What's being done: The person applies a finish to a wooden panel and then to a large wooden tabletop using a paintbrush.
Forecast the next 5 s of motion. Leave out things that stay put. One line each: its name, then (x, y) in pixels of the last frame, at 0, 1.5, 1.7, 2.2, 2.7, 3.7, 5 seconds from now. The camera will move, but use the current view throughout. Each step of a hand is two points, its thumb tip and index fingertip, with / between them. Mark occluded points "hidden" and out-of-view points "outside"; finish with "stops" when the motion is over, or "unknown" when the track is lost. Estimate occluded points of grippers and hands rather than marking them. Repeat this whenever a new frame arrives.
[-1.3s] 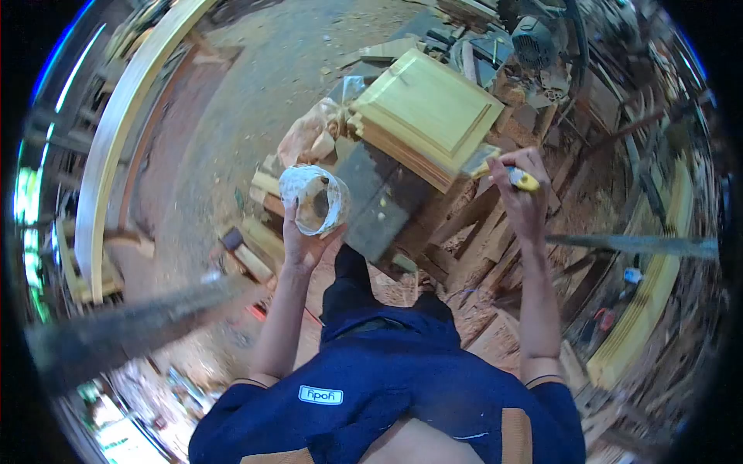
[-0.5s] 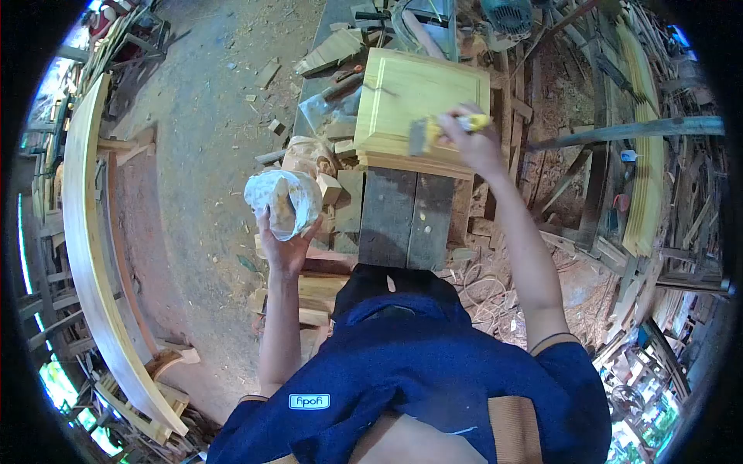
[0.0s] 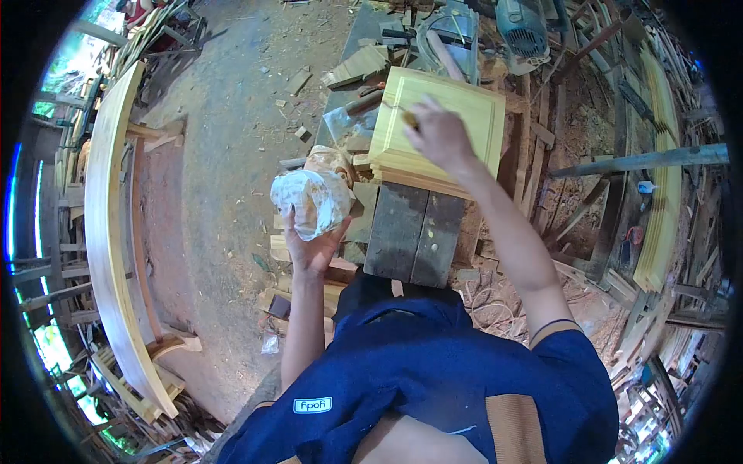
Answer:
white plastic finish container: (311, 202) (306, 142) (308, 138) (311, 138) (317, 132) (352, 81) (359, 197)
yellow-handled paintbrush: (411, 119) (507, 97) (487, 66) (407, 56) (502, 97) (523, 163) (472, 241)
wooden panel with dark streak: (439, 128) (439, 128) (439, 128) (439, 128) (439, 128) (440, 130) (414, 242)
left hand: (288, 208)/(312, 191) (287, 144)/(311, 139) (288, 140)/(311, 134) (291, 139)/(317, 135) (297, 132)/(324, 129) (336, 78)/(355, 79) (344, 197)/(352, 186)
right hand: (407, 126)/(417, 124) (506, 80)/(508, 88) (484, 69)/(490, 71) (401, 42)/(407, 54) (497, 82)/(502, 86) (516, 138)/(520, 143) (466, 244)/(474, 243)

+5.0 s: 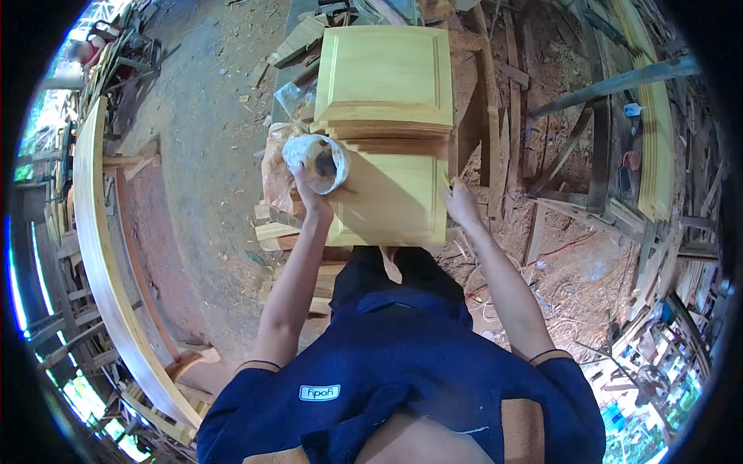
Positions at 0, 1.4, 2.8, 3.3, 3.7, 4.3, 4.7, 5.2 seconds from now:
white plastic finish container: (316, 161) (273, 168) (264, 143) (256, 140) (262, 131) (254, 122) (243, 105) (240, 111)
yellow-handled paintbrush: (449, 186) (371, 99) (439, 56) (310, 22) (433, 22) (311, 9) (460, 34) (312, 43)
left hand: (298, 164)/(308, 153) (265, 171)/(249, 174) (247, 146)/(270, 137) (239, 144)/(262, 135) (244, 134)/(267, 126) (238, 124)/(261, 116) (226, 109)/(247, 96) (222, 116)/(244, 102)
right hand: (444, 189)/(453, 188) (362, 97)/(365, 90) (440, 40)/(438, 47) (299, 27)/(305, 29) (423, 7)/(426, 12) (298, 7)/(308, 11) (450, 19)/(451, 27) (298, 46)/(306, 47)

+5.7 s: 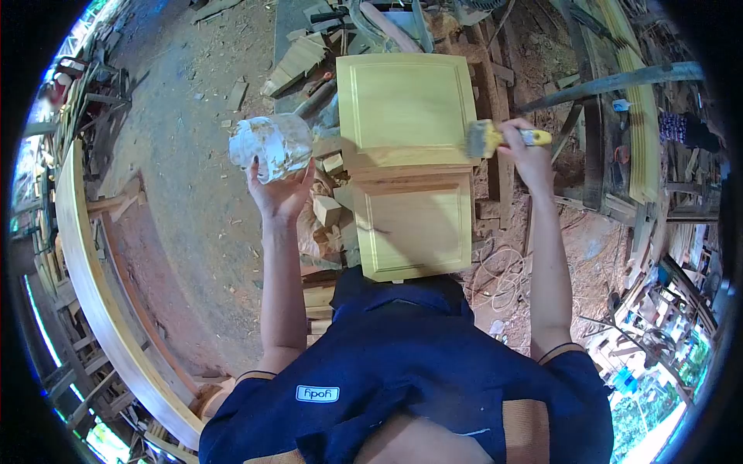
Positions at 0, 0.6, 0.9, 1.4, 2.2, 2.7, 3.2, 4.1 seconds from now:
white plastic finish container: (272, 146) (268, 157) (269, 156) (268, 156) (311, 88) (328, 88) (356, 234) (358, 226)
yellow-handled paintbrush: (504, 138) (364, 154) (486, 149) (353, 123) (484, 123) (479, 111) (497, 228) (522, 227)
square wooden panel: (406, 109) (406, 109) (406, 109) (406, 109) (408, 108) (411, 118) (427, 232) (416, 228)
left hand: (252, 158)/(276, 141) (251, 166)/(274, 150) (252, 166)/(275, 151) (252, 167)/(274, 152) (290, 93)/(312, 83) (308, 89)/(319, 81) (338, 242)/(337, 222) (351, 233)/(313, 220)
right hand: (504, 126)/(499, 128) (360, 152)/(362, 148) (484, 141)/(486, 142) (345, 123)/(350, 120) (469, 101)/(478, 105) (468, 105)/(478, 108) (490, 229)/(495, 223) (509, 218)/(519, 212)

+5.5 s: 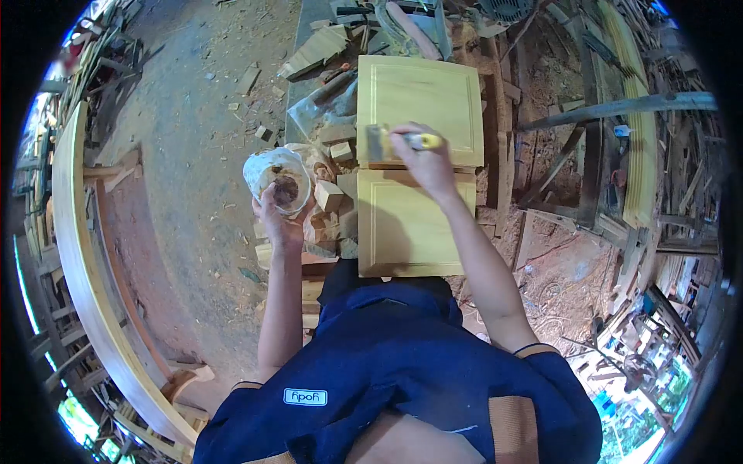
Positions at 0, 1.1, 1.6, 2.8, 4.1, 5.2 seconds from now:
white plastic finish container: (279, 181) (258, 181) (259, 181) (259, 171) (269, 172) (286, 164)
yellow-handled paintbrush: (398, 142) (488, 105) (365, 69) (397, 50) (378, 108) (522, 148)
left hand: (268, 188)/(269, 180) (247, 186)/(261, 172) (247, 187)/(261, 172) (245, 176)/(262, 164) (256, 179)/(274, 163) (271, 170)/(291, 156)
right hand: (396, 137)/(397, 133) (488, 94)/(486, 98) (355, 74)/(361, 67) (394, 34)/(394, 40) (375, 103)/(376, 98) (522, 144)/(524, 143)

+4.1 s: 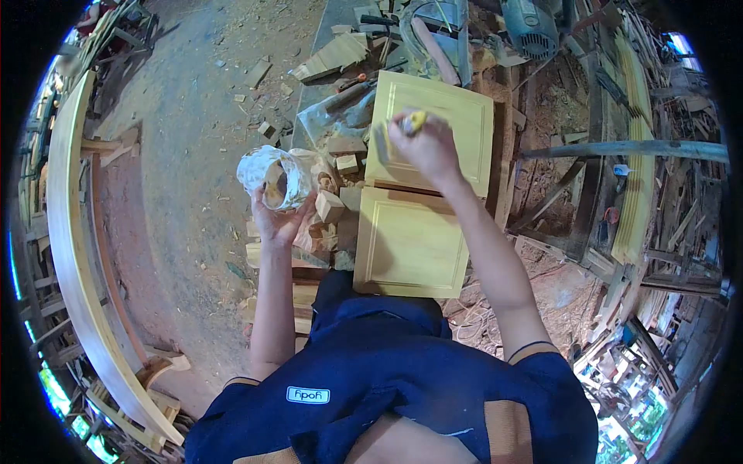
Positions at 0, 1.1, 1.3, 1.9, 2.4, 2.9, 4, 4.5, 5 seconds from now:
white plastic finish container: (275, 179) (294, 174) (293, 170) (294, 151) (360, 100) (367, 134) (352, 238) (382, 227) (316, 213)
yellow-handled paintbrush: (397, 132) (529, 188) (467, 157) (498, 116) (495, 147) (504, 193) (476, 258) (421, 249) (506, 195)
square wooden panel: (432, 132) (432, 132) (432, 132) (432, 132) (434, 137) (437, 166) (413, 246) stops
left hand: (262, 185)/(281, 170) (279, 178)/(299, 165) (278, 176)/(298, 162) (276, 157)/(297, 145) (341, 99)/(357, 95) (350, 133)/(355, 121) (339, 239)/(342, 220) (385, 239)/(335, 205) (317, 222)/(283, 216)
right hand: (395, 127)/(397, 122) (528, 183)/(531, 182) (460, 155)/(465, 147) (501, 104)/(500, 107) (487, 153)/(493, 158) (492, 184)/(499, 187) (474, 260)/(481, 256) (412, 258)/(415, 246) (500, 190)/(502, 187)

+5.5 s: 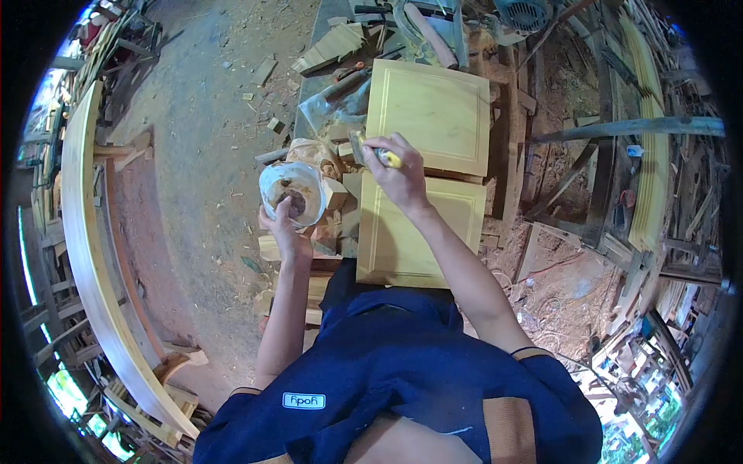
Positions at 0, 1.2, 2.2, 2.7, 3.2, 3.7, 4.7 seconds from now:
white plastic finish container: (293, 194) (270, 157) (265, 153) (260, 167) (267, 163) (272, 157) (278, 162)
yellow-handled paintbrush: (373, 152) (488, 129) (500, 91) (382, 44) (507, 78) (375, 76) (396, 152)
left hand: (288, 200)/(267, 200) (261, 166)/(267, 158) (257, 161)/(261, 156) (251, 173)/(259, 165) (258, 170)/(265, 163) (262, 162)/(274, 150) (265, 168)/(284, 152)
right hand: (370, 151)/(371, 146) (486, 120)/(488, 122) (495, 80)/(499, 83) (377, 36)/(380, 34) (501, 65)/(505, 68) (368, 73)/(374, 74) (389, 147)/(392, 143)

